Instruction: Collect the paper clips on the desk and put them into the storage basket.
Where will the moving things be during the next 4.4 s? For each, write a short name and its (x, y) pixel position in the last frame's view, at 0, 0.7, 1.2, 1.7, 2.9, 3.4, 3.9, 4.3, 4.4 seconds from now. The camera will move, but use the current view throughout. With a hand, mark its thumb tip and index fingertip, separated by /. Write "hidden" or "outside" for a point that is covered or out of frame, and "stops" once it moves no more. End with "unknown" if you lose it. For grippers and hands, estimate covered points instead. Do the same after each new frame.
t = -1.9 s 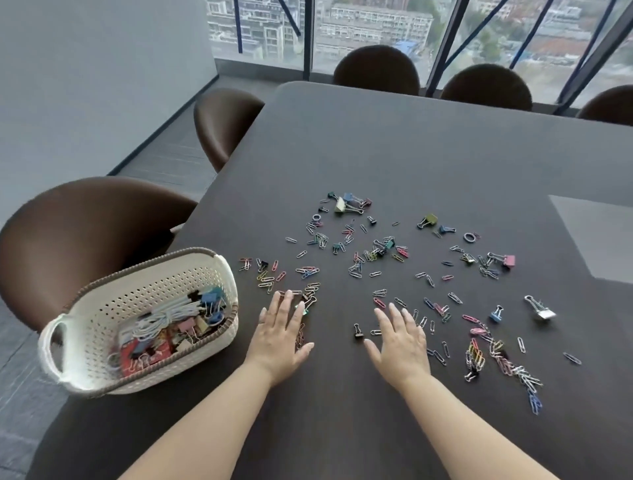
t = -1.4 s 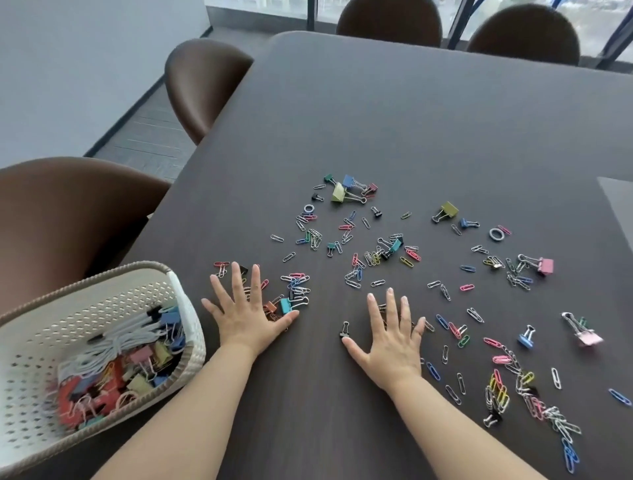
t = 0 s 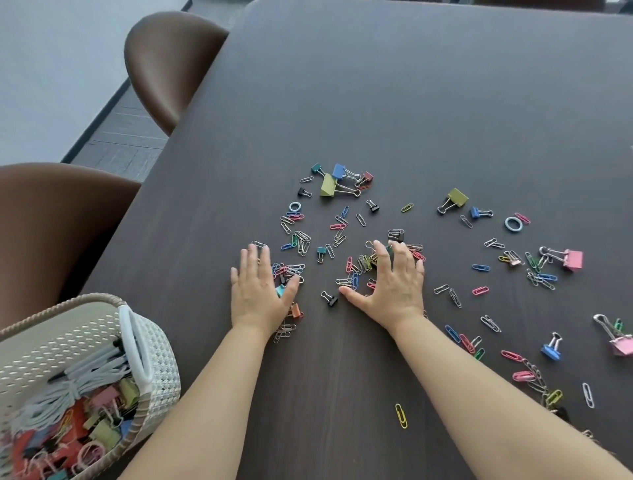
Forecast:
bunch of mixed clips: (285, 282) (300, 289) (299, 330) (23, 414) hidden hidden hidden hidden hidden
bunch of mixed clips: (381, 259) (362, 279) (377, 314) (139, 396) hidden hidden hidden hidden hidden
bunch of paper clips: hidden hidden hidden hidden hidden (286, 350) (417, 398) (425, 398) (431, 403)
bunch of colored paper clips: (539, 388) (539, 388) (539, 388) (539, 388) (539, 388) (539, 388) (513, 399) (496, 389) (509, 394)
left hand: (297, 273)/(260, 243) (319, 287)/(307, 282) (301, 325)/(304, 322) (36, 409)/(38, 388) (41, 469)/(52, 460) (310, 389)/(273, 325) (449, 471)/(417, 371) (463, 457)/(426, 356) outside/(437, 369)
right hand: (341, 288)/(377, 240) (354, 279)/(363, 284) (368, 310)/(382, 321) (112, 383)/(136, 392) (128, 443)/(141, 412) (432, 476)/(439, 437) (504, 447)/(535, 400) (494, 417)/(527, 372) (507, 452)/(545, 389)

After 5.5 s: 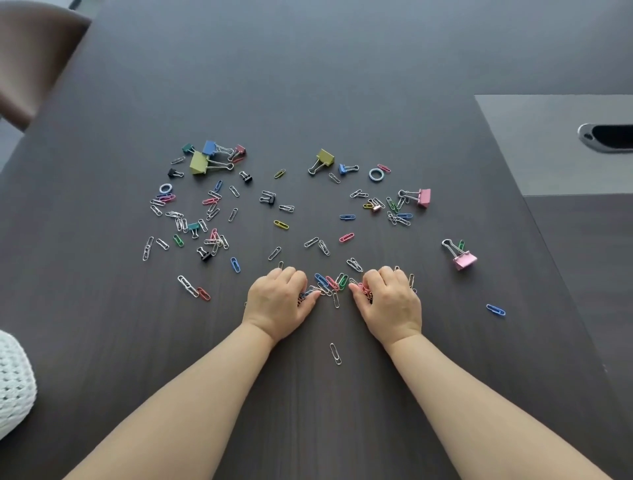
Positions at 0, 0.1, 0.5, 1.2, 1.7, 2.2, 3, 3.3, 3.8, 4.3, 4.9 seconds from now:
bunch of paper clips: (300, 294) (299, 296) (296, 300) (94, 356) outside hidden hidden hidden hidden hidden hidden
bunch of colored paper clips: (368, 290) (368, 292) (365, 290) (299, 305) outside outside hidden hidden hidden hidden hidden
bunch of assorted clips: hidden hidden hidden hidden hidden hidden hidden hidden (333, 284) (333, 284) (350, 227)
left hand: (315, 289)/(296, 293) (314, 289)/(293, 296) (312, 286)/(293, 301) (113, 330)/(98, 361) outside outside outside outside (232, 391)/(213, 320) (270, 321)/(247, 255) (289, 232)/(270, 173)
right hand: (354, 282)/(371, 291) (356, 282)/(372, 291) (357, 283)/(370, 295) (279, 298)/(289, 310) outside outside outside outside (306, 370)/(346, 321) (313, 318)/(361, 268) (314, 222)/(355, 183)

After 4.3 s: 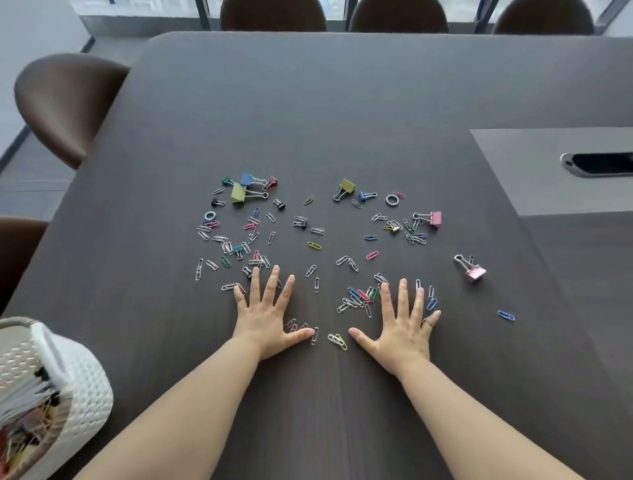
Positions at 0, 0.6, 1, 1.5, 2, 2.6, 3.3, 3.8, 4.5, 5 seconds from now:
olive binder clip: (346, 186) (346, 186) (346, 186) (326, 220) (302, 261) (316, 262) hidden hidden hidden hidden
pink binder clip: (435, 219) (435, 219) (435, 219) (414, 208) (376, 217) hidden hidden hidden hidden hidden
bunch of assorted clips: (364, 297) (373, 247) (363, 252) (367, 254) (350, 264) (346, 259) (354, 269) (297, 263) outside hidden
left hand: (315, 331)/(290, 273) (321, 253)/(302, 201) (335, 225)/(324, 192) (326, 218)/(331, 196) (310, 292)/(299, 251) (324, 267)/(318, 252) (307, 282)/(295, 276) (164, 292)/(150, 306) outside outside
right hand: (352, 327)/(389, 282) (342, 243)/(375, 208) (364, 214)/(381, 198) (359, 212)/(356, 192) (342, 270)/(351, 243) (339, 256)/(342, 243) (345, 267)/(357, 265) (283, 260)/(300, 268) outside outside

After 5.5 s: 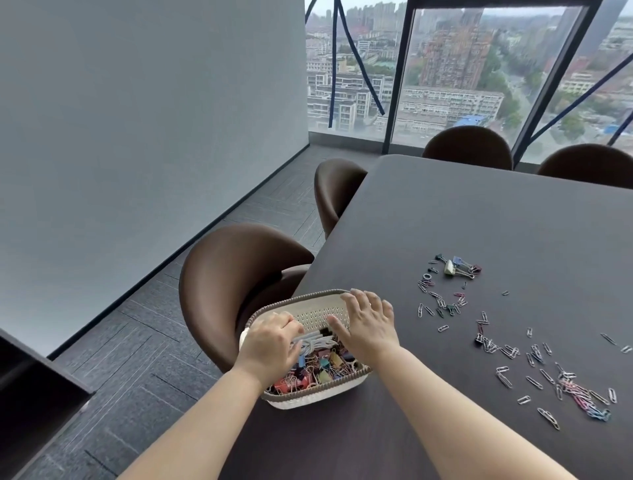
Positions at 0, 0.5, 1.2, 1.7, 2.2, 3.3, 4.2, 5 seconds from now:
bunch of paper clips: (584, 398) (584, 398) (584, 398) (602, 400) (557, 356) (538, 344) (535, 342) (538, 319)
left hand: (299, 351)/(299, 341) (417, 363)/(415, 358) (579, 430)/(546, 368) outside/(603, 366) (571, 355)/(536, 323) (535, 346)/(511, 306) (504, 328)/(484, 334) (480, 295)/(465, 314)
right hand: (329, 312)/(341, 292) (471, 363)/(474, 338) outside outside (619, 370)/(623, 350) (541, 349)/(537, 317) (534, 340)/(551, 340) (534, 309)/(545, 322)

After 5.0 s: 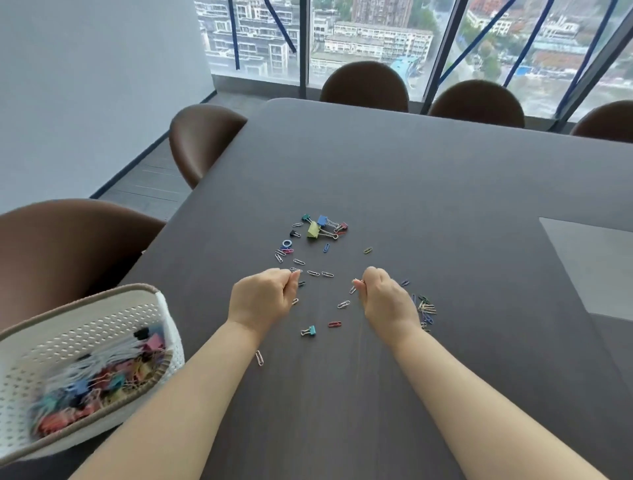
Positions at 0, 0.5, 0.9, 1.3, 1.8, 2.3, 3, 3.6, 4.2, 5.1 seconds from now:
large yellow-green binder clip: (314, 230) (314, 230) (314, 230) (314, 230) (314, 230) (314, 230) (314, 230) (314, 232) (316, 300) (316, 347)
large blue binder clip: (322, 220) (322, 220) (322, 220) (322, 220) (322, 220) (322, 220) (322, 220) (322, 220) (330, 281) (335, 345)
bunch of paper clips: (364, 287) (122, 322) hidden hidden hidden hidden hidden hidden hidden hidden
left hand: (292, 272)/(277, 297) (79, 336)/(62, 360) (45, 356)/(36, 372) (49, 362)/(67, 359) (215, 380)/(221, 360) (273, 431)/(253, 372) (328, 300)/(308, 260) (320, 224)/(318, 203) (321, 296)/(318, 273) (345, 351)/(344, 322)
right hand: (357, 278)/(368, 291) (113, 311)/(124, 320) (93, 338)/(98, 338) (125, 333)/(128, 333) (296, 354)/(296, 338) (343, 401)/(358, 363) (375, 301)/(410, 277) (334, 233)/(335, 212) (340, 296)/(334, 274) (372, 372)/(376, 346)

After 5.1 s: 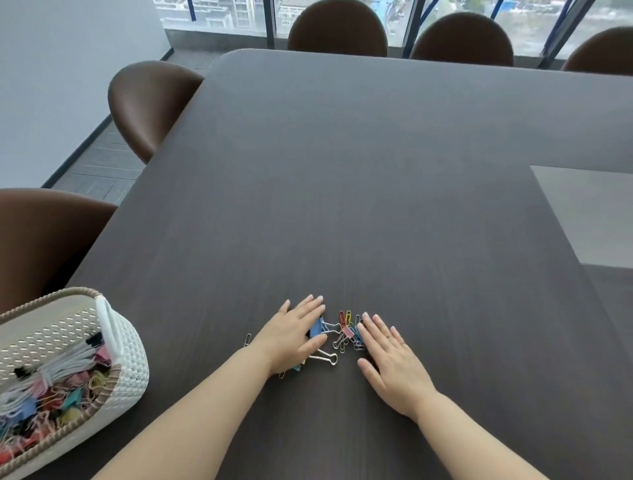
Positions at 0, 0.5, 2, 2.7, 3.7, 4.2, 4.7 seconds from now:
large yellow-green binder clip: (296, 331) (299, 363) (278, 381) (68, 376) stops
large blue binder clip: (316, 328) (322, 352) (358, 379) (106, 333) (45, 408) stops
left hand: (327, 333)/(325, 300) (307, 385)/(290, 318) (286, 403)/(273, 375) (8, 410)/(4, 350) outside (72, 443)/(82, 441) (266, 465)/(246, 385)
right hand: (358, 353)/(362, 322) (317, 381)/(322, 318) (336, 389)/(361, 376) (22, 370)/(78, 327) outside/(22, 355) (203, 367)/(207, 359) (342, 457)/(389, 399)

